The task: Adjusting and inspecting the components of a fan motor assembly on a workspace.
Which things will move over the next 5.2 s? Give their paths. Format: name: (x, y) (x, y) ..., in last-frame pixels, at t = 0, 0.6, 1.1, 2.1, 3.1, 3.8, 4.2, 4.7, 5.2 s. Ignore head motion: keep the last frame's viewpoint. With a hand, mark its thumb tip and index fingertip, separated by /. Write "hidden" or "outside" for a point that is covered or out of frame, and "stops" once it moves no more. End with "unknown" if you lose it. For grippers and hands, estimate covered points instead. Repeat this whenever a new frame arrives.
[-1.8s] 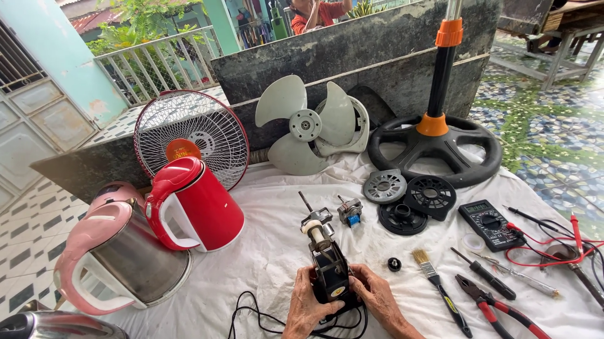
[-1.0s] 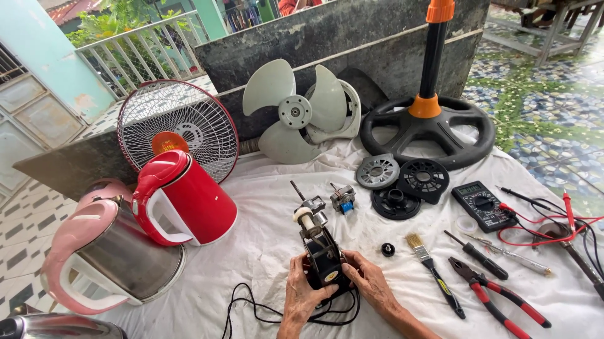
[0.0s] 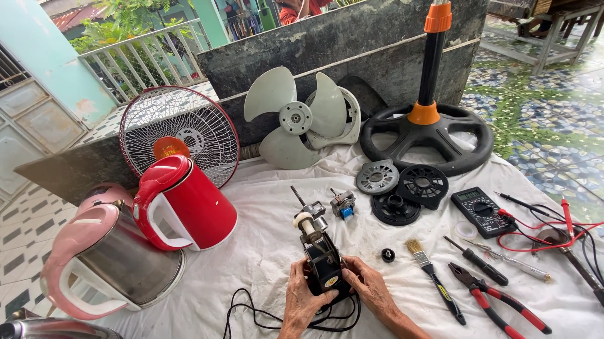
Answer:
fan motor assembly with black bracket: (321, 254) (322, 258) (321, 255) (320, 255) (319, 254) (316, 257) (312, 259) stops
left hand: (336, 291)/(312, 258) (335, 293)/(312, 260) (336, 291)/(313, 260) (336, 291)/(312, 259) (335, 291)/(311, 258) (332, 293)/(307, 269) (328, 298)/(311, 263) stops

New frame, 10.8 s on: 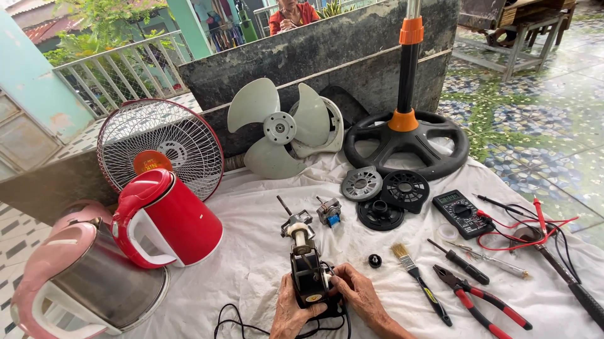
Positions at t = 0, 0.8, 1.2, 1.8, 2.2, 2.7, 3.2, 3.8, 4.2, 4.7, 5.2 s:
left hand: (326, 304)/(308, 274) (325, 305)/(309, 273) (324, 305)/(308, 274) (325, 305)/(308, 274) (325, 304)/(307, 274) (329, 305)/(306, 273) (329, 305)/(307, 272) (330, 306)/(307, 274) (329, 306)/(309, 273) (328, 309)/(306, 275) (341, 299)/(318, 263)

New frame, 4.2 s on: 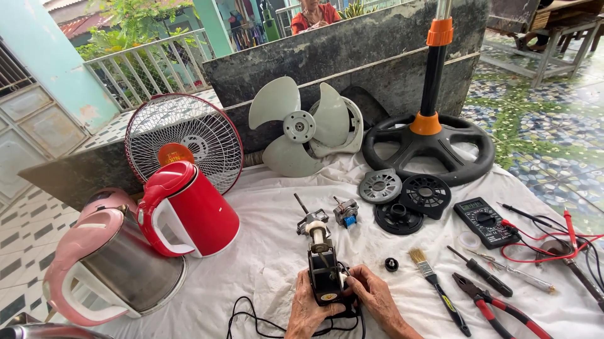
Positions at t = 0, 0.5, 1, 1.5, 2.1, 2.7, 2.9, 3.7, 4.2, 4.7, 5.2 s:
fan motor assembly with black bracket: (322, 265) (324, 265) (320, 263) (316, 266) (321, 266) (332, 264) (335, 262) (336, 261) (336, 261) (333, 261) (323, 263)
small black screw knob: (391, 265) (391, 265) (391, 265) (391, 265) (387, 261) (384, 257) (377, 259) (355, 319) (327, 296) (311, 275) (311, 271)
left hand: (342, 305)/(323, 272) (341, 309)/(320, 273) (355, 300)/(333, 262) (341, 305)/(314, 264) (333, 304)/(320, 271) (345, 303)/(323, 269) (351, 302)/(323, 269) (328, 297)/(330, 294) (322, 299)/(320, 284) (310, 278)/(311, 265) (315, 278)/(313, 265)
right hand: (347, 277)/(346, 280) (346, 279)/(346, 281) (347, 278)/(348, 279) (348, 279)/(348, 278) (386, 253)/(385, 244) (381, 267)/(379, 252) (374, 268)/(372, 253) (354, 333)/(347, 309) (358, 303)/(359, 284) (362, 258)/(350, 244) (320, 236)/(314, 218)

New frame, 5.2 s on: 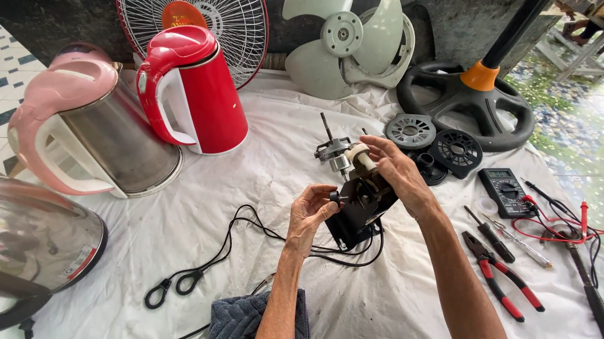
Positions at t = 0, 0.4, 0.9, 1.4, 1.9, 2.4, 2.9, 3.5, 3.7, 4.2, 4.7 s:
small black screw knob: (335, 197) (343, 204) (349, 209) (353, 210) (352, 208) (350, 208) (343, 204) (342, 201) (341, 202) stops
left hand: (338, 204)/(336, 191) (347, 214)/(342, 198) (353, 220)/(346, 203) (359, 223)/(350, 205) (359, 220)/(351, 205) (356, 217)/(348, 202) (345, 214)/(340, 199) (344, 211)/(340, 195) (342, 210)/(336, 198) (343, 216)/(336, 198) (342, 208)/(336, 201)
right hand: (372, 160)/(357, 141) (360, 164)/(352, 143) (361, 164)/(355, 143) (362, 166)/(355, 143) (369, 162)/(358, 138) (386, 222)/(363, 184) (375, 221)/(363, 177) (374, 221)/(359, 191) stops

